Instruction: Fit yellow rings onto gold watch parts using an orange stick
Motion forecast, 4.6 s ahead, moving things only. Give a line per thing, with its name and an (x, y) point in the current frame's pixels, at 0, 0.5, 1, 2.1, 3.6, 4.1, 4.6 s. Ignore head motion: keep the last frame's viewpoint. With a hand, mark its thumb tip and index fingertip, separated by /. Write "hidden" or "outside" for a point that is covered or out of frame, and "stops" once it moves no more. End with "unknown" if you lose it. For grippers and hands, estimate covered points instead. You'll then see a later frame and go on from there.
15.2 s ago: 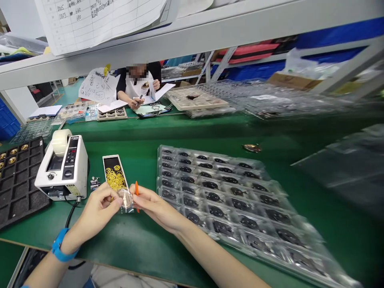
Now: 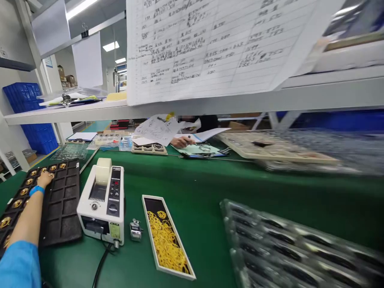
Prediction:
orange stick: hidden outside (240, 287) outside outside (207, 281) (208, 274)
gold watch case: hidden (157, 250) (170, 240) (184, 254) (181, 265) (185, 269) (164, 235)

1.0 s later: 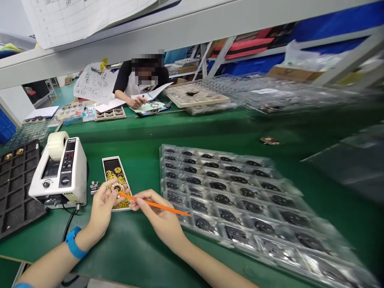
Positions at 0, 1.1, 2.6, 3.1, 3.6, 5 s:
orange stick: (155, 205) (157, 219) (139, 216) (140, 208) (142, 203) (171, 154)
gold watch case: (116, 190) (126, 197) (125, 204) (128, 206) (113, 188) (115, 190)
left hand: (119, 190)/(117, 180) (130, 200)/(127, 186) (132, 214)/(132, 196) (130, 213)/(134, 196) (121, 194)/(114, 179) (123, 198)/(116, 180)
right hand: (137, 198)/(134, 202) (139, 206)/(132, 201) (134, 204)/(131, 204) (138, 207)/(135, 210) (132, 200)/(137, 209) (172, 160)/(172, 163)

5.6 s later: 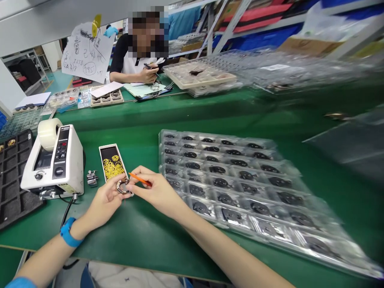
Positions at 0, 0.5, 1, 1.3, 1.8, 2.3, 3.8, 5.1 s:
orange stick: (140, 180) (136, 182) (132, 180) (134, 200) (139, 201) (138, 204) (143, 189) (134, 195)
gold watch case: (123, 186) (122, 187) (120, 189) (119, 188) (122, 192) (122, 193) (116, 187) (119, 200)
left hand: (126, 195)/(126, 176) (128, 192)/(127, 178) (123, 186)/(123, 182) (121, 188)/(119, 192) (124, 188)/(121, 182) (121, 192)/(125, 186) (119, 186)/(121, 190) (108, 212)/(103, 225)
right hand: (127, 184)/(129, 190) (127, 185)/(128, 190) (124, 183)/(129, 189) (127, 191)/(128, 190) (129, 187)/(124, 185) (127, 190)/(124, 189) (125, 182)/(133, 203) (126, 200)/(127, 206)

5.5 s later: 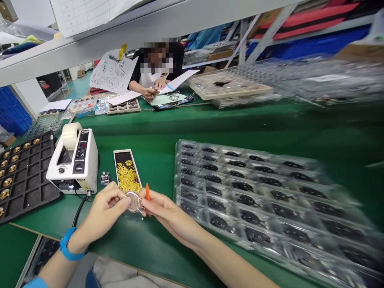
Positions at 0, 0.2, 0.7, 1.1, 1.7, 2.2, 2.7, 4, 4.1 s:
orange stick: (148, 195) (148, 196) (149, 196) (147, 196) (151, 205) (168, 144) (198, 144) (167, 210) (170, 201)
gold watch case: (133, 202) (134, 203) (134, 202) (133, 203) (138, 222) (152, 179) (166, 140) stops
gold watch case: hidden hidden hidden hidden hidden hidden (17, 181) (128, 181) (130, 182)
left hand: (131, 197)/(129, 208) (132, 198)/(129, 210) (131, 200)/(129, 210) (127, 198)/(124, 207) (153, 246)/(148, 209) (16, 196)/(16, 194) (17, 181)/(19, 182) (129, 179)/(129, 170) (131, 182)/(130, 170)
right hand: (140, 199)/(141, 208) (141, 199)/(141, 209) (142, 199)/(143, 209) (140, 199)/(140, 208) (143, 215)/(130, 215) (155, 146)/(158, 151) (174, 134)/(171, 149) (146, 197)/(136, 193) (149, 190)/(140, 186)

